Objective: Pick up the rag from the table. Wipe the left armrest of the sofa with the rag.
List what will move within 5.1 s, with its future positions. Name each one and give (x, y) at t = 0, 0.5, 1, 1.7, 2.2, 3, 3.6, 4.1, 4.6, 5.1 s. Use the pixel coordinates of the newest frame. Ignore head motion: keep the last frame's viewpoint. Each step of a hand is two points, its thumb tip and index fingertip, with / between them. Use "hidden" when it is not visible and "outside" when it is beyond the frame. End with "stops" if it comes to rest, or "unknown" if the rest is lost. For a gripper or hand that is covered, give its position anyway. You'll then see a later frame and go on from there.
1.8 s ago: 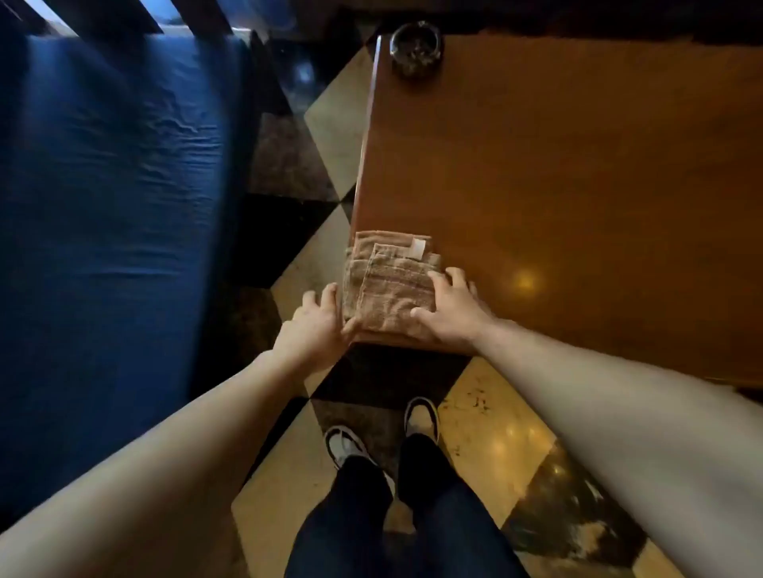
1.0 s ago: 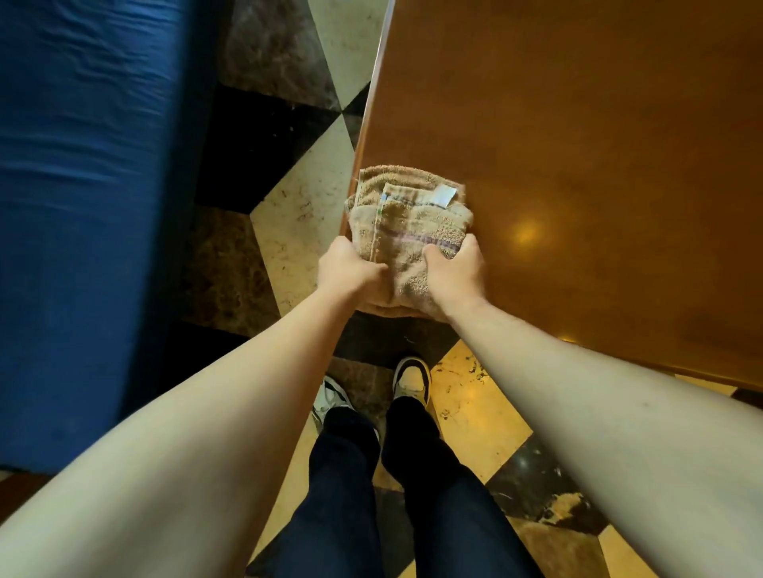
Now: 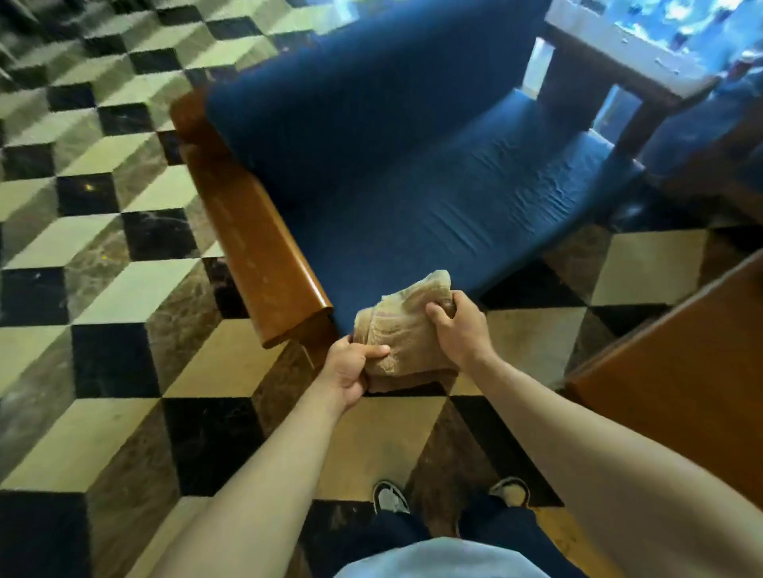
folded beige rag: (404, 333) (298, 320) (314, 292) (314, 290) (301, 296) (279, 309) (297, 251) (294, 271) (284, 247) (269, 286)
left hand: (392, 357)/(383, 336) (285, 342)/(271, 320) (289, 304)/(284, 292) (250, 273)/(252, 289) (255, 274)/(258, 287) (254, 275)/(260, 290) (239, 254)/(241, 261) (236, 237)/(235, 244) (234, 235)/(225, 240) (231, 237)/(227, 242)
right hand: (430, 302)/(432, 303) (322, 292)/(322, 293) (334, 295)/(350, 298) (310, 258)/(331, 274) (287, 282)/(316, 274) (261, 303)/(292, 304) (292, 217)/(313, 237) (288, 253)/(310, 259) (276, 229)/(302, 229) (252, 272)/(278, 276)

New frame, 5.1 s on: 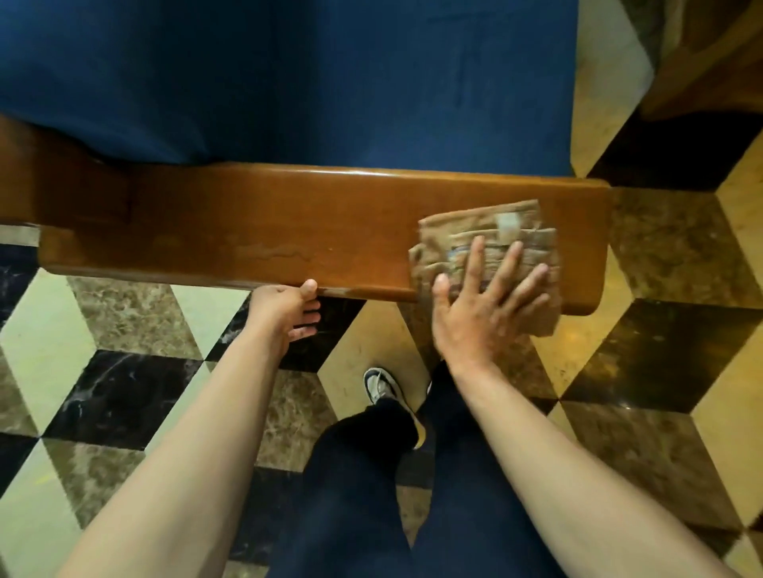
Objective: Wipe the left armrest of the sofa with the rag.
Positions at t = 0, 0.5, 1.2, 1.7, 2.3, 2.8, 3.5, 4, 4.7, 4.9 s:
folded beige rag: (485, 262) (385, 242) (345, 199) (284, 210) (200, 226) (243, 221) (309, 251) (448, 259) (507, 317) (418, 321)
left hand: (316, 283)/(315, 295) (263, 200)/(268, 179) (257, 129)/(281, 159) (125, 257)/(134, 251) (70, 242)/(79, 241) (72, 230)/(70, 231) (70, 238)/(69, 252) (219, 257)/(242, 269) (498, 321)/(499, 336) (433, 330)/(438, 315)
right hand: (429, 279)/(466, 242) (379, 308)/(359, 234) (287, 172)/(339, 160) (260, 238)/(271, 184) (183, 277)/(172, 211) (213, 239)/(241, 186) (306, 286)/(287, 245) (448, 296)/(440, 247) (461, 356)/(522, 319) (407, 354)/(455, 303)

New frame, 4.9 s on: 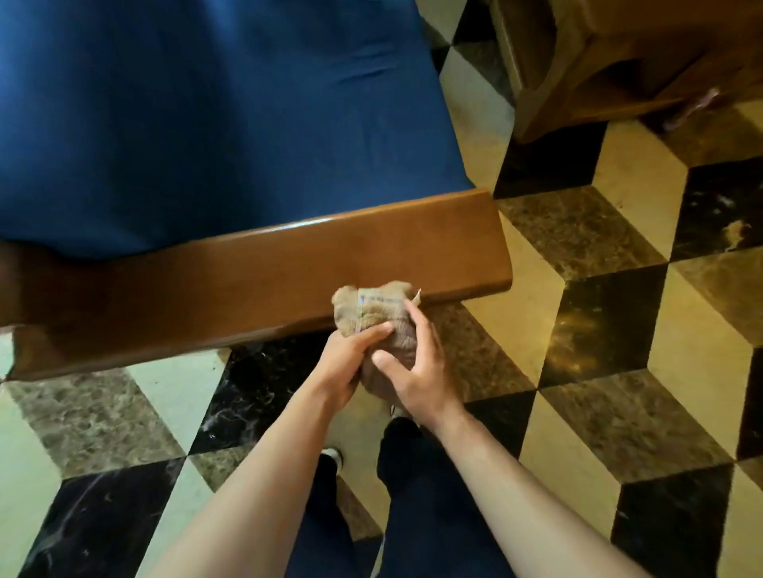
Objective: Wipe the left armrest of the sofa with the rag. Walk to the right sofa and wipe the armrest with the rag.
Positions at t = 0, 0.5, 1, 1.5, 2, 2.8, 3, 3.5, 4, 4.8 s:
folded beige rag: (379, 324) (48, 457) outside outside outside outside outside outside outside outside
left hand: (393, 328)/(394, 318) (6, 469)/(31, 452) outside outside outside outside outside outside outside outside
right hand: (376, 350)/(404, 302) (42, 424)/(59, 421) outside outside outside outside outside outside outside outside

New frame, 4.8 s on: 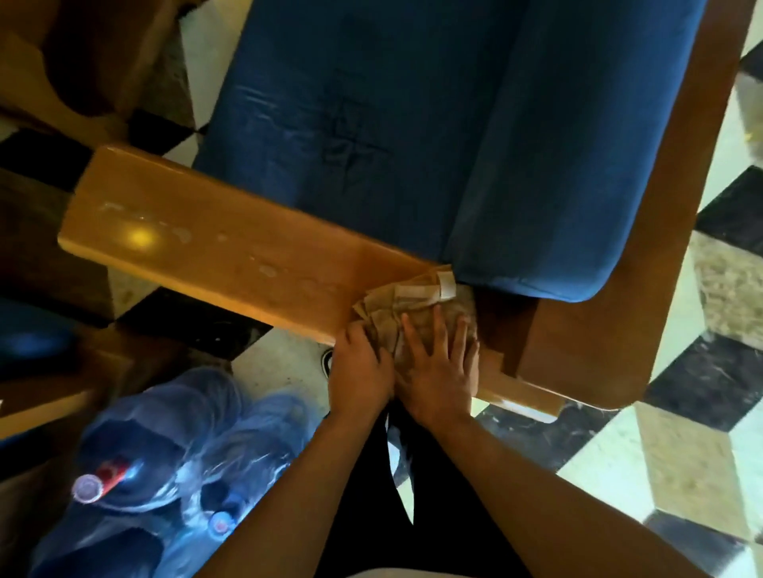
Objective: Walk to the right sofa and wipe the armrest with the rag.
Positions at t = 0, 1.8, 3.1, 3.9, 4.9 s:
folded beige rag: (415, 324) (337, 278) (135, 167) (110, 200) (159, 224)
left hand: (382, 350)/(367, 332) (266, 180)/(261, 195) (65, 202)/(110, 230) (36, 258)/(93, 258) (88, 196)/(97, 223)
right hand: (386, 360)/(406, 318) (305, 312)/(328, 265) (80, 152)/(114, 156) (86, 262)/(72, 205) (153, 294)/(126, 221)

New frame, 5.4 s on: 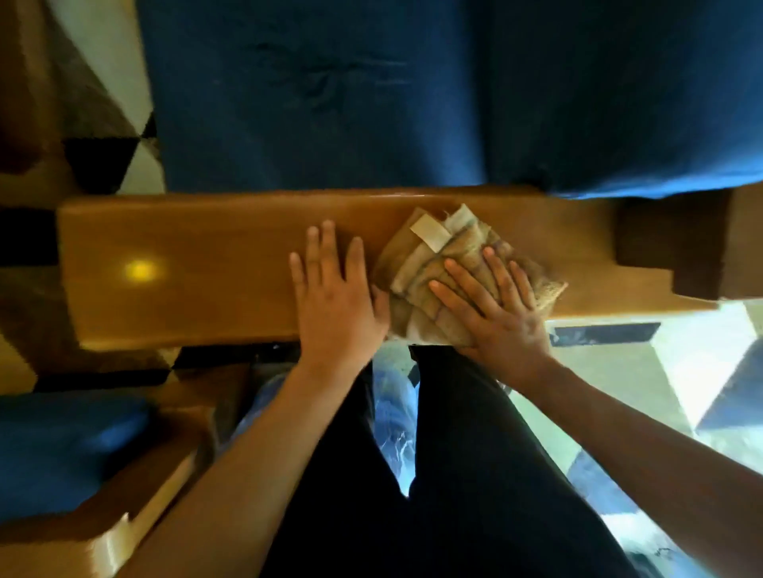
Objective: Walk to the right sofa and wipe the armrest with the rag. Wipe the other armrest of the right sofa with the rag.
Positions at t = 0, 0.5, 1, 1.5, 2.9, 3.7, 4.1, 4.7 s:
folded beige rag: (459, 277) (576, 288) (472, 280) (215, 448) outside outside outside outside
left hand: (378, 288)/(355, 244) (552, 319)/(529, 274) (486, 258)/(489, 264) (161, 483)/(174, 387) outside outside outside outside
right hand: (445, 326)/(438, 276) (568, 325)/(562, 286) (477, 325)/(499, 226) (201, 373)/(186, 359) outside outside (149, 561)/outside outside

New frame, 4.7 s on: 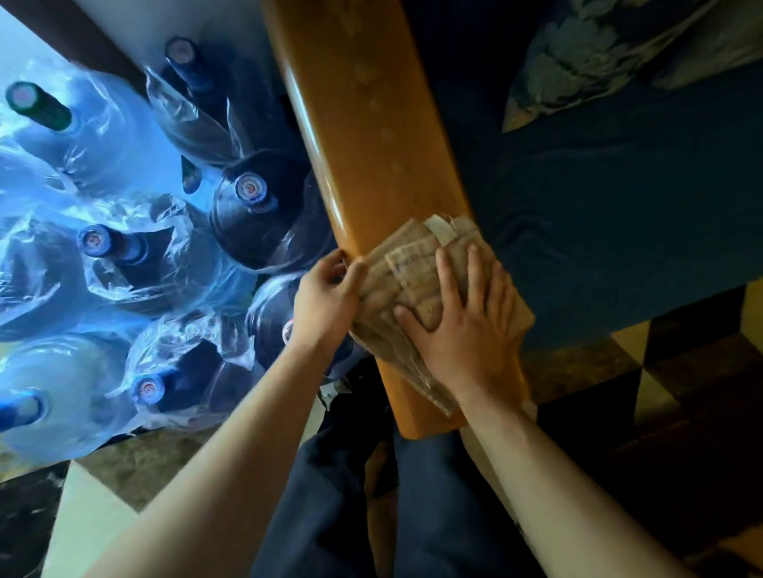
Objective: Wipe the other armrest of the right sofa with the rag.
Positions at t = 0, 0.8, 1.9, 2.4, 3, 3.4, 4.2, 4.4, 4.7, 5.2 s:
folded beige rag: (432, 300) (392, 141) (353, 55) (311, 22) (285, 17) (401, 117) (397, 197) (372, 193) (432, 378) (442, 387)
left hand: (369, 267)/(361, 262) (369, 293)/(364, 290) (299, 168)/(316, 192) (296, 166)/(317, 188) (297, 175)/(315, 189) (297, 152)/(311, 176) (319, 337)/(341, 330) (303, 352)/(337, 349) (398, 367)/(393, 370) (437, 418)/(413, 408)
right hand: (402, 309)/(453, 255) (369, 161)/(411, 96) (328, 43)/outside (270, 42)/outside (251, 52)/(255, 32) (390, 99)/(418, 77) (341, 227)/(345, 163) (334, 270)/(324, 215) (398, 436)/(387, 401) (457, 430)/(507, 377)

